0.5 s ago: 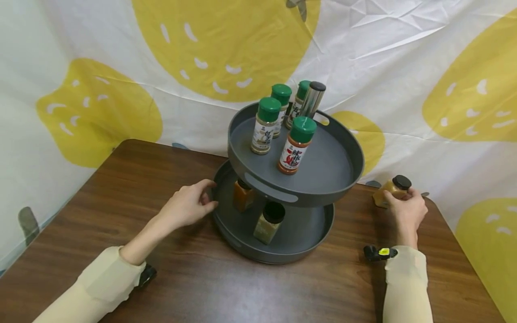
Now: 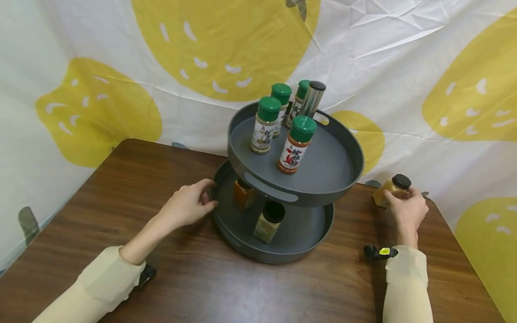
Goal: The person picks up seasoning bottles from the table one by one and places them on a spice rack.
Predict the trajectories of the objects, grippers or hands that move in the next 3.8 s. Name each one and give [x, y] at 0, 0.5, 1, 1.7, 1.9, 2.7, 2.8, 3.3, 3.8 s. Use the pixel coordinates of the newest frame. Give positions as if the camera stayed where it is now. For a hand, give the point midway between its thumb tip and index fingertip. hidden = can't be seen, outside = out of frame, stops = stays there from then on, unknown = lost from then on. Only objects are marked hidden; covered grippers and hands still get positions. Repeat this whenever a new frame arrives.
black-capped jar of yellow-brown spice: [391, 190] [396, 183] [397, 175] [377, 173] [373, 174] [360, 180] [360, 182] [333, 195] [310, 206]
right hand: [391, 186] [394, 180] [392, 172] [373, 172] [368, 174] [346, 184] [343, 186] [330, 190] [316, 196]

